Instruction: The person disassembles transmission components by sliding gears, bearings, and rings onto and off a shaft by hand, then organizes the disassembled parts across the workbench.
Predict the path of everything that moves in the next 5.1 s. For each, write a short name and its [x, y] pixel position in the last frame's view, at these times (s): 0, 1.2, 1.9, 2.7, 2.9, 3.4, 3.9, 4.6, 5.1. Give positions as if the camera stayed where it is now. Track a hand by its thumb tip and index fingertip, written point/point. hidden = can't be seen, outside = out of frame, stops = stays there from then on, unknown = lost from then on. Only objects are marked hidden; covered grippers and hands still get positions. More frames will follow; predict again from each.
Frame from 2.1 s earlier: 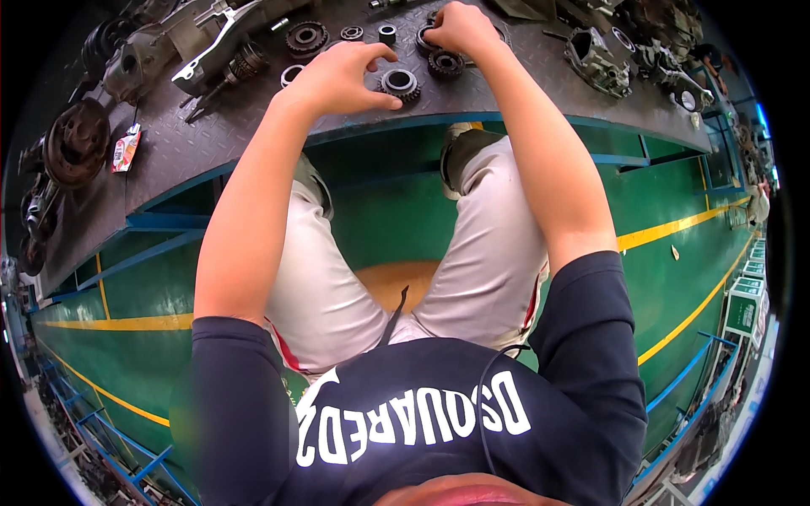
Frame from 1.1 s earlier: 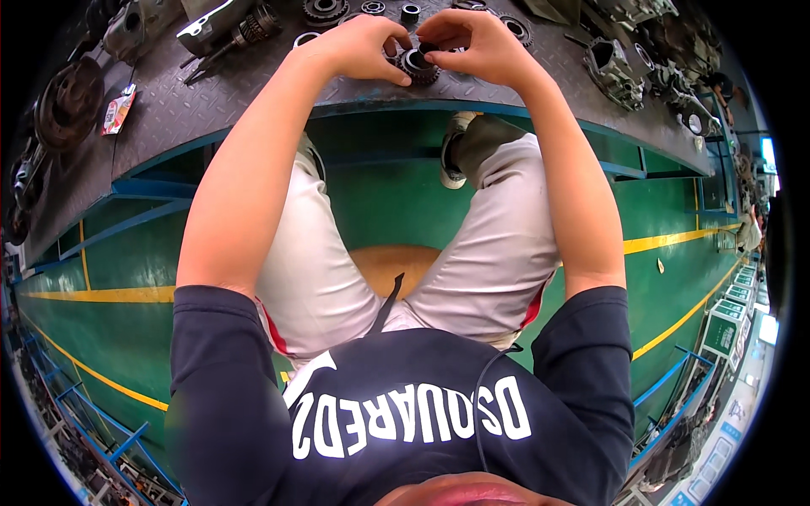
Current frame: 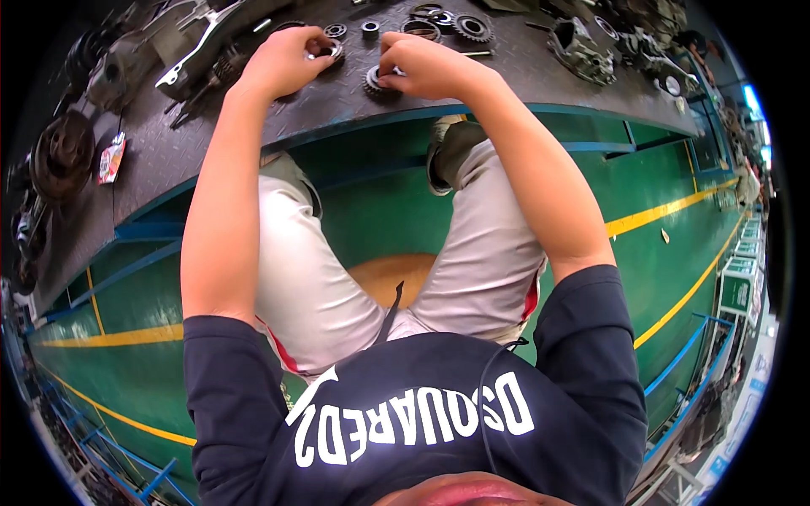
small gear with silver hub: [381, 81] [385, 78] [385, 78] [380, 75] [354, 71] [326, 66] stops
large gear with wide bore: [328, 53] [323, 55] [323, 55] [328, 61] [321, 55] [328, 5] outside [329, 5] [322, 4]
small dark gear: hidden [426, 55] [442, 50] [459, 45] stops
left hand: [330, 59]/[327, 43] [280, 64]/[273, 57] [286, 63]/[264, 64] [323, 84]/[320, 64] [317, 71]/[311, 55] [291, 3]/[311, 4] outside outside outside
right hand: [381, 81]/[383, 76] [431, 68]/[433, 56] [391, 62]/[387, 39] [383, 95]/[369, 62] [365, 80]/[348, 52] [395, 55]/[384, 39] [394, 58]/[393, 45] [373, 5]/outside [393, 75]/[388, 55]

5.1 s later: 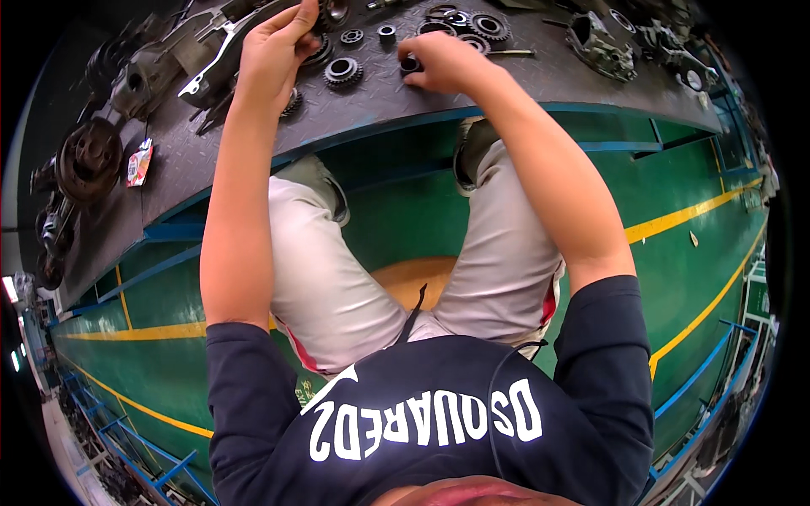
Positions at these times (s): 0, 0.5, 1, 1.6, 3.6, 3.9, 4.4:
needle bearing sleeve: [410, 63] [406, 42] stops
large gear with wide bore: [330, 13] [315, 28] [320, 27] [349, 12] [393, 73] [396, 75] [404, 74]
left hand: [312, 6]/[324, 6] [311, 14]/[310, 25] [316, 15]/[316, 27] [322, 6]/[341, 10] [395, 89]/[393, 74] [385, 99]/[386, 85] [387, 86]/[391, 83]
right hand: [410, 78]/[404, 58] [465, 51]/[471, 29] [464, 57]/[470, 33] [369, 33]/outside [459, 63]/[464, 39] [440, 70]/[460, 51] [455, 46]/[448, 20]

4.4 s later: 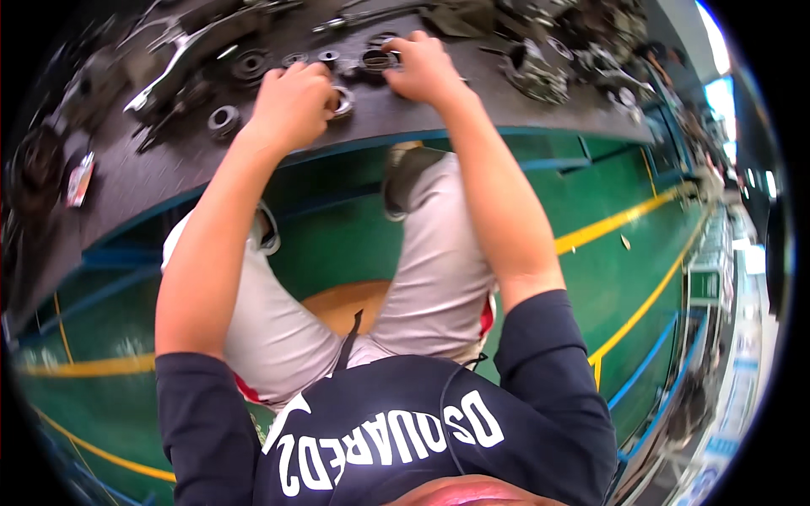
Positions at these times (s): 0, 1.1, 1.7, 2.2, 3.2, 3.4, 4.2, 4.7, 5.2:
needle bearing sleeve: [348, 68] [315, 97] [329, 91] [341, 87] stops
large gear with wide bore: [338, 102] [313, 104] stops
wide flat dark gear: [419, 54] [419, 54] [419, 54] [419, 54] [419, 54] [427, 55] [418, 56] [453, 51] [446, 62]
left hand: [320, 114]/[325, 111] [283, 109]/[284, 86] [282, 102]/[280, 84] [286, 109]/[282, 96] [281, 127]/[280, 105] [265, 115]/[263, 95] [255, 96]/[247, 68] [263, 93]/[251, 70] [260, 97]/[255, 79]
right hand: [389, 74]/[385, 48] [316, 107]/[303, 91] [347, 63]/[344, 56] [347, 50]/[333, 38] [407, 54]/[410, 34] [420, 65]/[424, 47] [426, 72]/[425, 58] [451, 56]/[455, 49] [445, 72]/[450, 59]

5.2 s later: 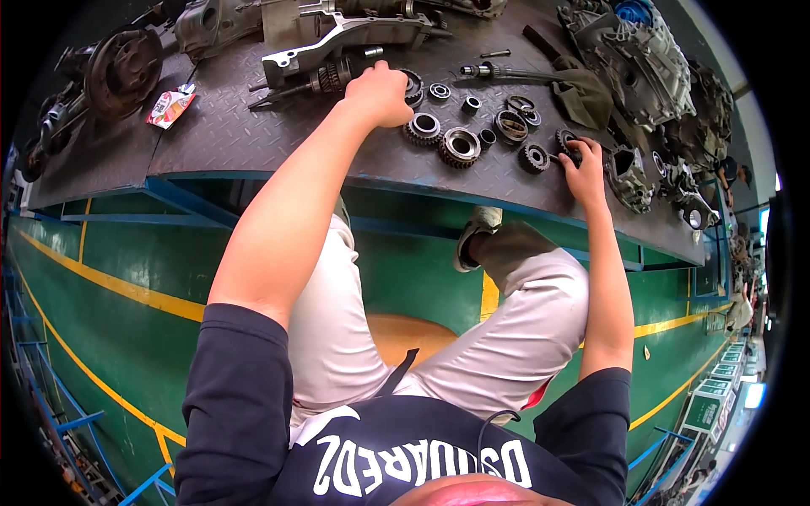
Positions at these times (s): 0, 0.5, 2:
left hand: [399, 110]/[398, 89] [414, 100]/[398, 78] [407, 105]/[391, 69]
right hand: [563, 155]/[570, 144] [565, 155]/[569, 142] [507, 127]/[507, 105]

